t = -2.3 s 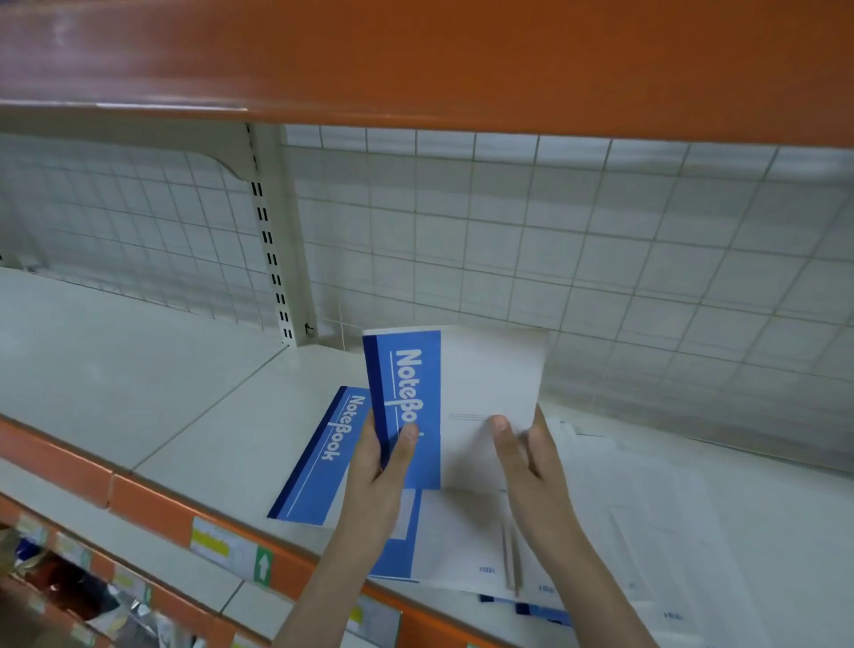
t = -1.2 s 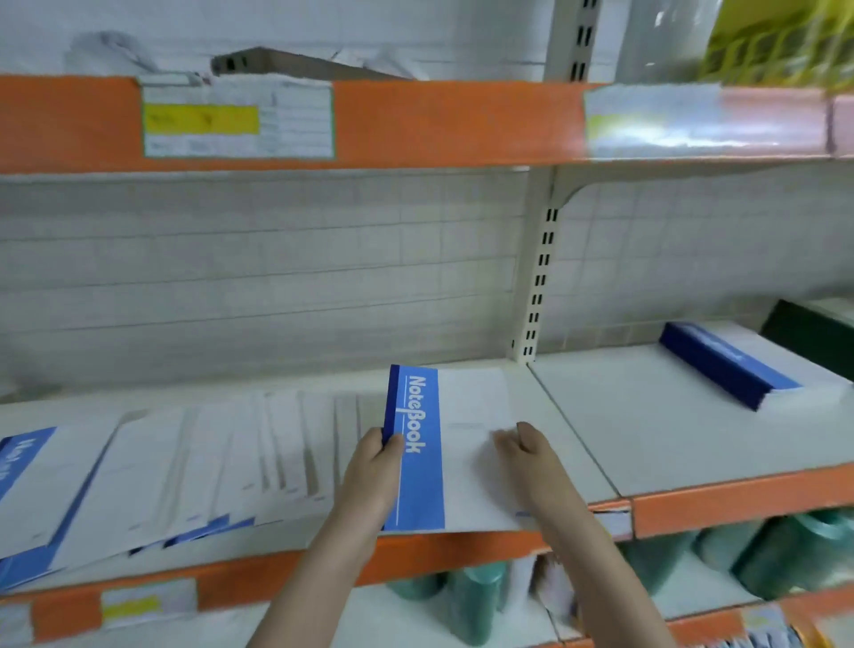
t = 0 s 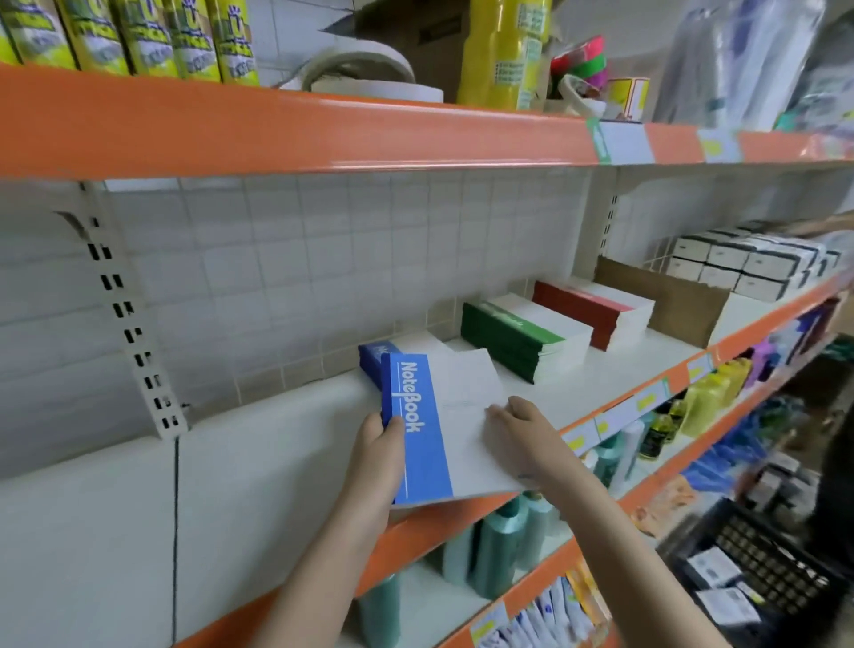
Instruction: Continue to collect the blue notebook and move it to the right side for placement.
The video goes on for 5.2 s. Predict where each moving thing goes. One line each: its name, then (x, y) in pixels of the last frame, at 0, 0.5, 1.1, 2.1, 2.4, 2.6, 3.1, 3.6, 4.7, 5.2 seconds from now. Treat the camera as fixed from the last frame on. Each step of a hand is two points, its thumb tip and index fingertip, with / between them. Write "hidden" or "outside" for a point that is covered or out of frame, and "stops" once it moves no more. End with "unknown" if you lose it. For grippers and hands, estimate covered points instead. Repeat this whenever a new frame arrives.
blue and white notebook bundle: (447, 425) (444, 364) (430, 364) (428, 365) (431, 364) (431, 364) (431, 364) hidden hidden hidden
left hand: (394, 411)/(407, 418) (393, 366)/(409, 378) (386, 365)/(391, 375) (385, 364)/(393, 387) (357, 380)/(361, 395) (331, 402)/(311, 403) (169, 532)/(124, 525) outside unknown
right hand: (490, 404)/(509, 420) (468, 345)/(482, 360) (448, 342)/(455, 356) (450, 344)/(449, 350) (427, 340)/(425, 327) (390, 365)/(385, 346) (223, 493)/(212, 459) outside unknown

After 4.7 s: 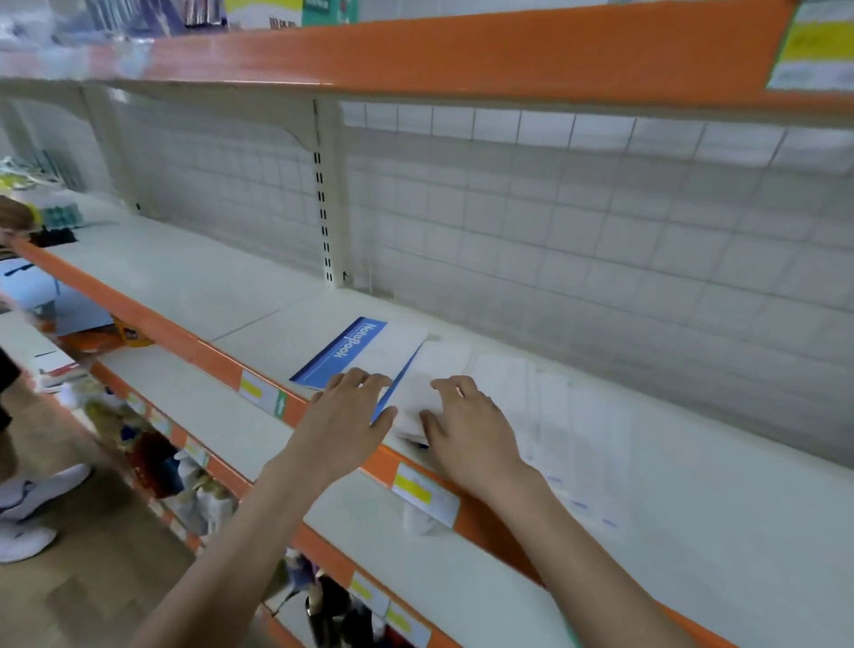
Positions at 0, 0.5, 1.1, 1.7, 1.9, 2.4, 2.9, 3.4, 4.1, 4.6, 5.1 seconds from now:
blue and white notebook bundle: (366, 354) (366, 354) (366, 361) (401, 346) (427, 352) (427, 366) (427, 353) (428, 366) (407, 373) (397, 317) (410, 338)
left hand: (393, 400)/(390, 371) (363, 354)/(346, 338) (360, 375)/(338, 339) (374, 322)/(382, 322) (384, 349)/(380, 349) (396, 365)/(388, 345) (388, 329)/(401, 335) (391, 372)/(392, 353) (388, 360)/(395, 350) (371, 313)/(382, 297) (395, 350)/(394, 323)
right hand: (425, 410)/(433, 379) (386, 365)/(399, 345) (366, 372)/(386, 354) (358, 367)/(382, 320) (400, 372)/(413, 330) (404, 379)/(418, 338) (398, 376)/(410, 330) (400, 385)/(407, 342) (384, 360)/(415, 357) (418, 320)/(416, 307) (433, 340)/(429, 343)

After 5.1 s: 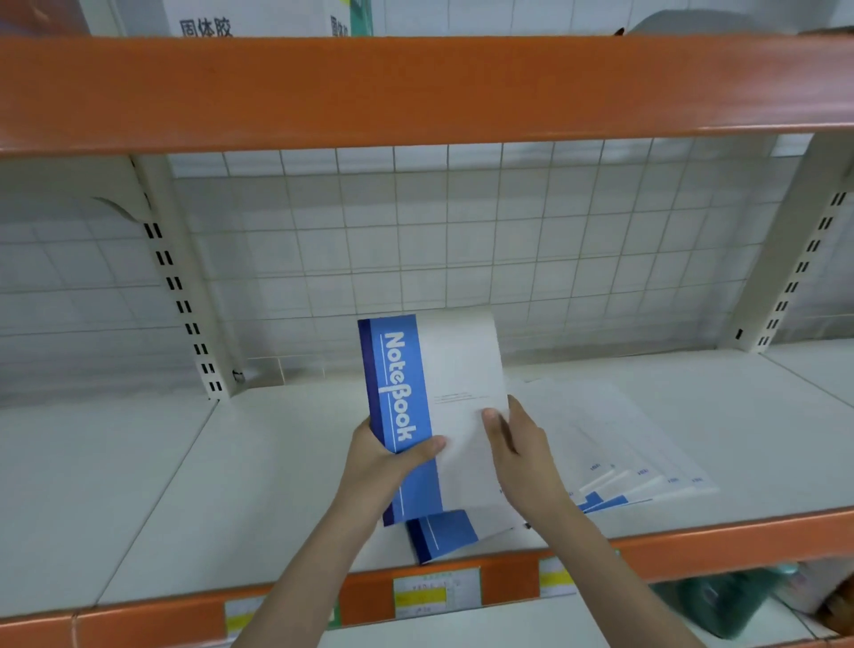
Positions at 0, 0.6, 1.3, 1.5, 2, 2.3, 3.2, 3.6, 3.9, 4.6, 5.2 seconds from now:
blue and white notebook bundle: (438, 414) (610, 452) outside outside outside outside outside outside outside outside outside
left hand: (444, 438)/(417, 407) (554, 410)/(562, 420) outside outside outside outside outside outside outside outside outside
right hand: (485, 405)/(475, 410) (670, 435)/(680, 469) outside outside outside outside outside outside outside outside outside

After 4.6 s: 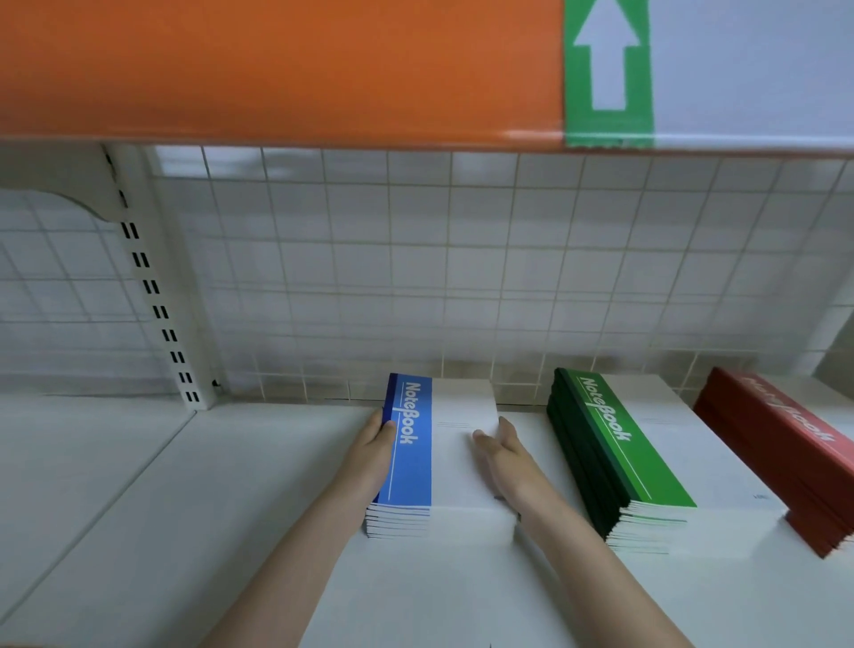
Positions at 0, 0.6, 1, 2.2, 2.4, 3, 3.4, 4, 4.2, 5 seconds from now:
left hand: (390, 418)/(400, 404) (360, 406)/(367, 415) (237, 478)/(248, 460) outside outside outside outside outside outside outside
right hand: (476, 432)/(477, 422) (473, 412)/(485, 389) (265, 463)/(254, 445) outside outside outside outside outside outside outside

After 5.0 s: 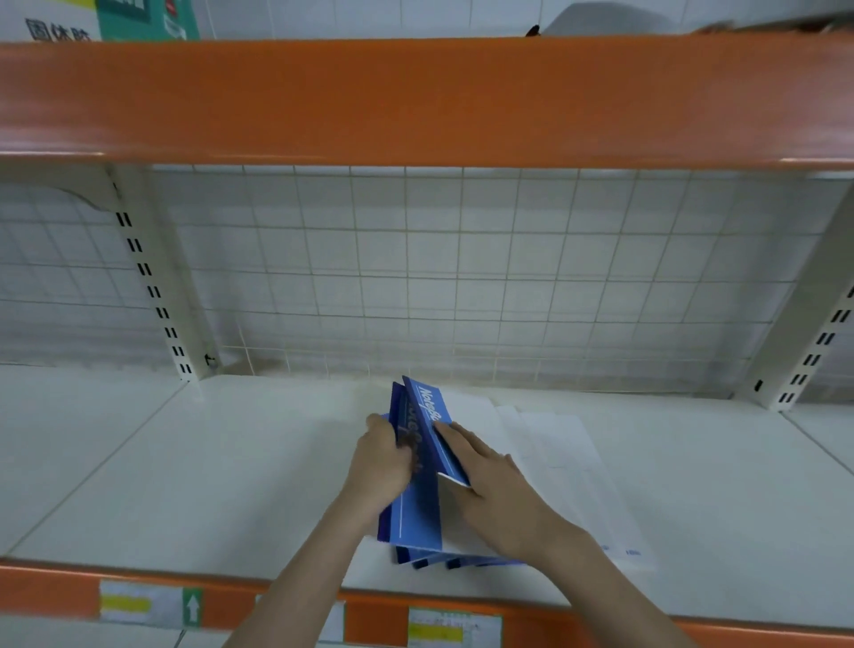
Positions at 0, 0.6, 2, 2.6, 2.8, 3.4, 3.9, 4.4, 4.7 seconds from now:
blue and white notebook bundle: (451, 438) (457, 433) (458, 411) (477, 422) (525, 444) outside outside outside outside
left hand: (406, 433)/(396, 433) (404, 434)/(395, 428) (445, 403)/(436, 385) (471, 431)/(462, 412) (480, 404)/(483, 404) (853, 512)/outside outside outside outside
right hand: (446, 474)/(431, 417) (447, 470)/(438, 414) (502, 410)/(489, 388) (525, 441)/(511, 432) (576, 456)/(575, 470) outside outside outside outside

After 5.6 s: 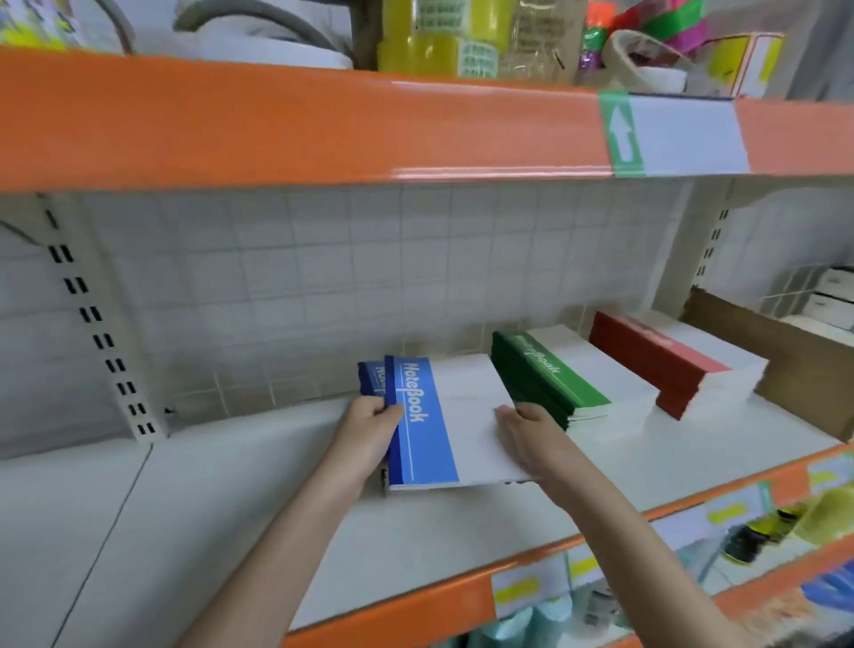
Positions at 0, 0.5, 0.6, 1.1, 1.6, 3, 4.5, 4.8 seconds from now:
blue and white notebook bundle: (451, 420) (442, 392) (438, 396) (440, 397) (443, 396) (364, 417) hidden hidden
left hand: (400, 407)/(408, 421) (383, 390)/(383, 398) (380, 393)/(381, 402) (380, 396)/(387, 408) (374, 400)/(378, 425) outside outside outside
right hand: (497, 406)/(495, 425) (468, 376)/(489, 398) (462, 379)/(474, 402) (469, 378)/(475, 398) (468, 378)/(485, 408) outside outside outside

